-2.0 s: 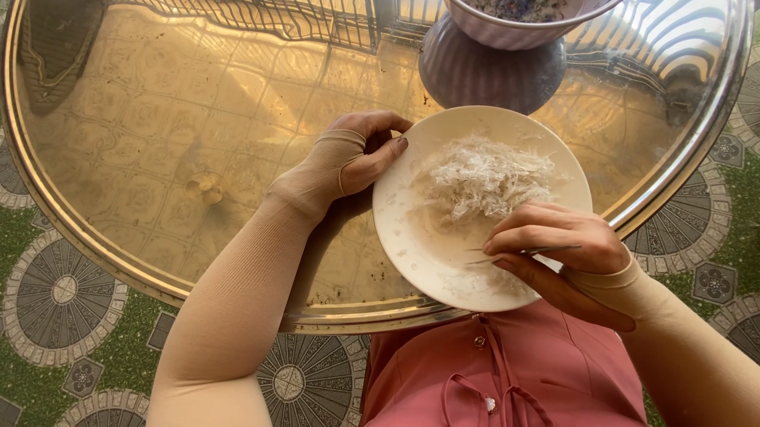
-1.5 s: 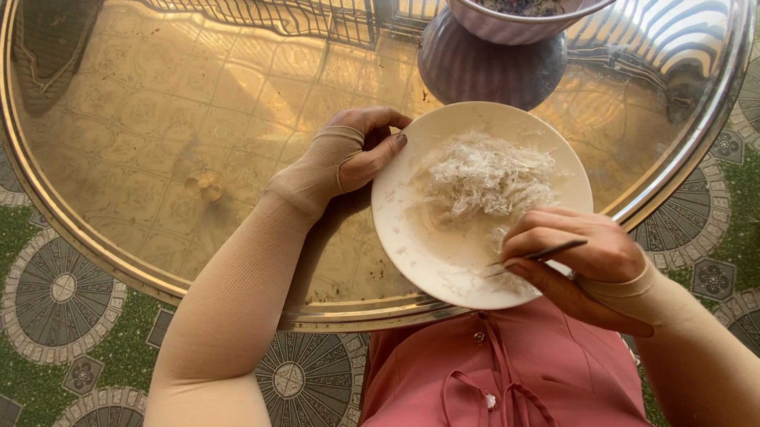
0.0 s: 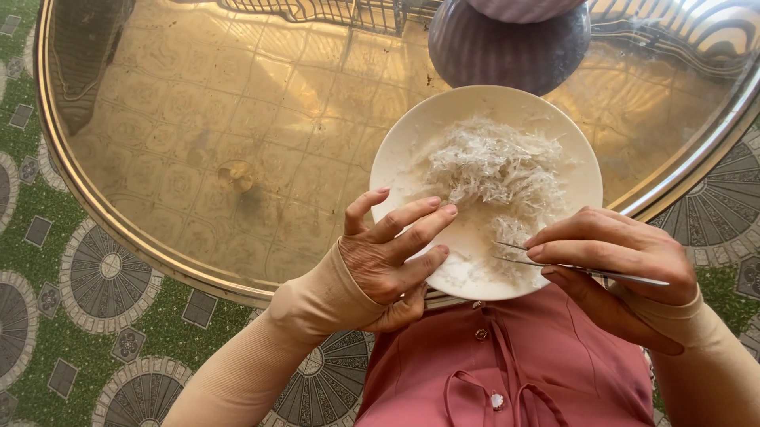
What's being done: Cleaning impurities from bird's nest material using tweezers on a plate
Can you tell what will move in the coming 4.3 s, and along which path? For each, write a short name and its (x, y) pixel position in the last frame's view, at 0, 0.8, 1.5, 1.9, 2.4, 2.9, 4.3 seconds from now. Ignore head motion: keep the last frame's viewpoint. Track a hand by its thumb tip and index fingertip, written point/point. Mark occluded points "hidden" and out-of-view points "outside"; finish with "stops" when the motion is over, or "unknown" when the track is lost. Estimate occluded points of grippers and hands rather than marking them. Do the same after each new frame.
metal tweezers: (579, 268) (591, 272) (553, 260) (542, 264) (553, 266) (557, 268) (614, 228)
left hand: (418, 278)/(439, 255) (409, 248)/(413, 231) (431, 260)/(439, 256) (439, 262)/(451, 253) (454, 284)/(461, 277) (445, 276)/(454, 270) (416, 221)/(416, 220)
right hand: (546, 266)/(530, 260) (557, 267)/(540, 262) (526, 260)/(508, 249) (514, 267)/(496, 256) (522, 267)/(505, 259) (527, 268)/(510, 257) (583, 229)/(569, 219)

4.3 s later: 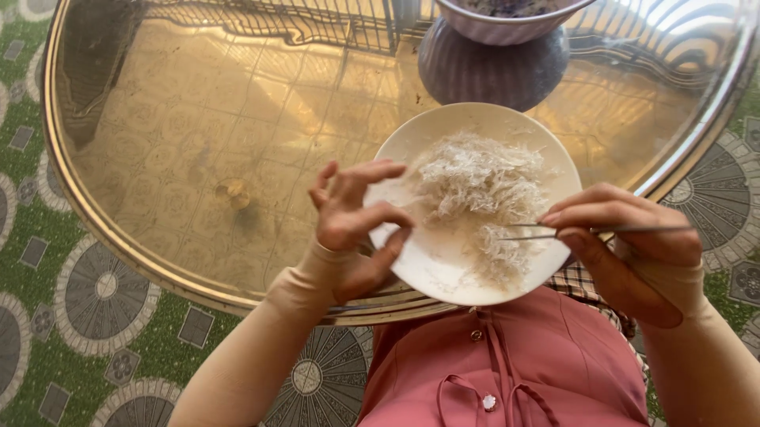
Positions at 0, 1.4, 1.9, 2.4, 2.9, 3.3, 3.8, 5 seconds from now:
metal tweezers: (594, 231) (543, 197) (544, 141) (534, 188) (512, 211) (513, 223) (533, 220) (607, 172)
left hand: (410, 230)/(409, 229) (402, 137)/(412, 131) (400, 138)/(411, 133) (401, 140)/(413, 131) (401, 139)/(413, 131) (400, 139)/(414, 128) (400, 137)/(404, 127) (410, 127)/(422, 108)
right hand: (565, 233)/(552, 224) (517, 198)/(503, 199) (518, 146)/(509, 148) (507, 193)/(498, 195) (485, 220)/(479, 221) (487, 232)/(484, 236) (510, 221)/(499, 222) (599, 162)/(574, 167)

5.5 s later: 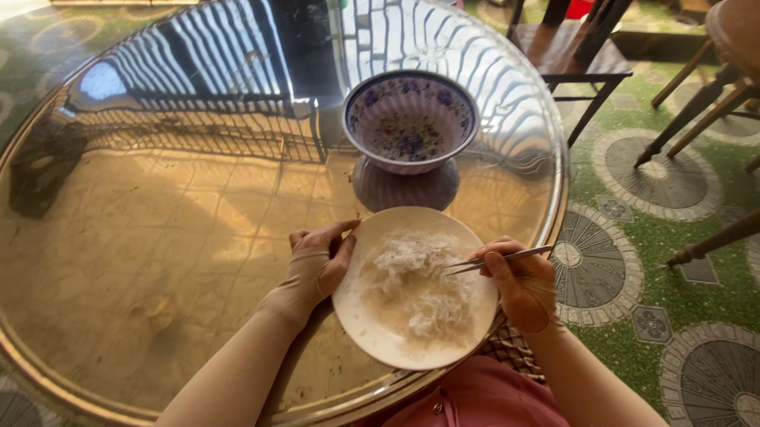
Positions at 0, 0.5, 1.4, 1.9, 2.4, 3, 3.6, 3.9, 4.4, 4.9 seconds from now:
metal tweezers: (496, 259) (504, 257) (472, 279) (461, 279) (443, 290) (449, 285) (472, 267) (467, 272) (462, 273) (445, 277)
right hand: (488, 254)/(478, 257) (498, 251)/(487, 254) (453, 278)/(446, 284) (442, 278)/(437, 283) (426, 291)/(424, 294) (435, 287)/(431, 290) (453, 264)/(447, 271) (448, 270)/(444, 276) (446, 276)/(443, 281) (428, 281)/(422, 282)

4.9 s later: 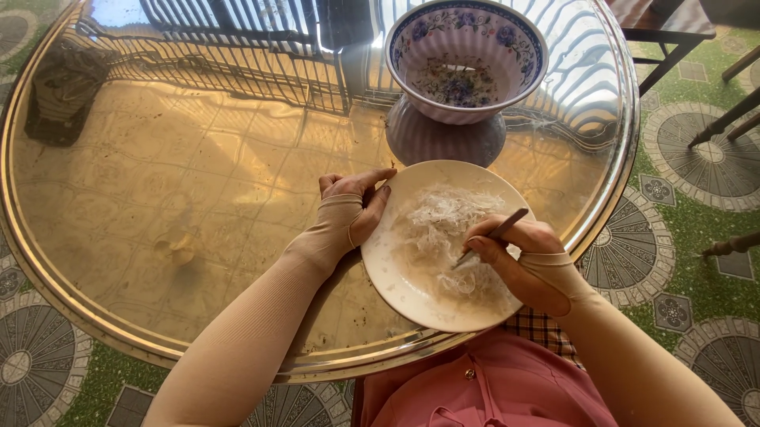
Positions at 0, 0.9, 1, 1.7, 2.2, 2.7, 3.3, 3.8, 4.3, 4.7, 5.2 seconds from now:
metal tweezers: (489, 238) (532, 221) (517, 230) (477, 243) (477, 257) (481, 242) (490, 241) (533, 222) (531, 232) (523, 232) (502, 248)
right hand: (469, 241)/(462, 242) (508, 220)/(497, 225) (497, 225)/(485, 230) (459, 236)/(457, 244) (456, 252)/(450, 259) (457, 236)/(450, 245) (469, 239)/(464, 240) (518, 220)/(507, 222) (511, 229)/(501, 231) (504, 230)/(494, 234) (484, 250)/(476, 254)

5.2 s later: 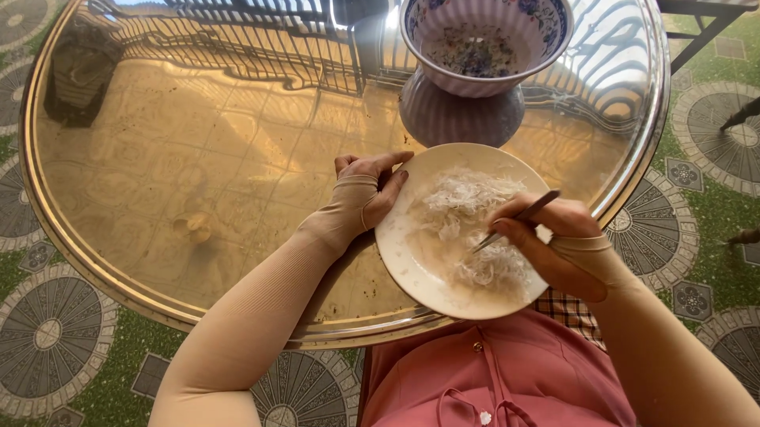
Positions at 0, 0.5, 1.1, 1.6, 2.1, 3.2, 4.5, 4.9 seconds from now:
metal tweezers: (515, 222) (521, 219) (497, 241) (544, 219) (516, 229) (563, 226) (547, 233) (568, 220)
left hand: (404, 175)/(413, 156) (410, 176)/(420, 162) (409, 179)/(419, 161) (409, 178)/(419, 160) (408, 176)/(420, 159) (441, 193)/(442, 180) (439, 192)/(433, 192) (422, 190)/(416, 186)
right hand: (496, 223)/(488, 227) (501, 223)/(494, 223) (477, 242)/(466, 246) (520, 219)/(510, 223) (492, 230)/(484, 233) (546, 228)/(530, 217) (525, 236)/(515, 227) (551, 219)/(540, 217)

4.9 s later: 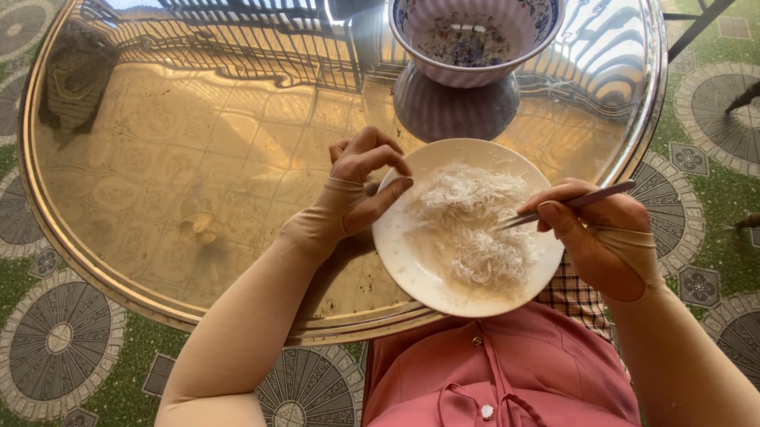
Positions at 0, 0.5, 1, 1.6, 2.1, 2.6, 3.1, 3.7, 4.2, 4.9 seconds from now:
metal tweezers: (562, 206) (510, 220) (549, 211) (544, 220) (586, 208) (539, 227) (558, 233) (505, 205) (498, 205) (533, 193)
left hand: (414, 182)/(408, 178) (390, 169)/(400, 147) (391, 170)/(404, 151) (400, 175)/(408, 154) (400, 174)/(409, 158) (402, 176)/(408, 153) (399, 176)/(411, 158) (403, 175)/(409, 152) (402, 175)/(408, 151) (398, 176)/(409, 159)
right hand: (544, 207)/(534, 205) (494, 226)/(487, 221) (522, 217)/(513, 219) (524, 223)/(510, 224) (567, 211)/(555, 208) (513, 230)/(493, 228) (532, 238)/(522, 233) (481, 208)/(468, 206) (476, 211)/(463, 212) (513, 194)/(506, 193)

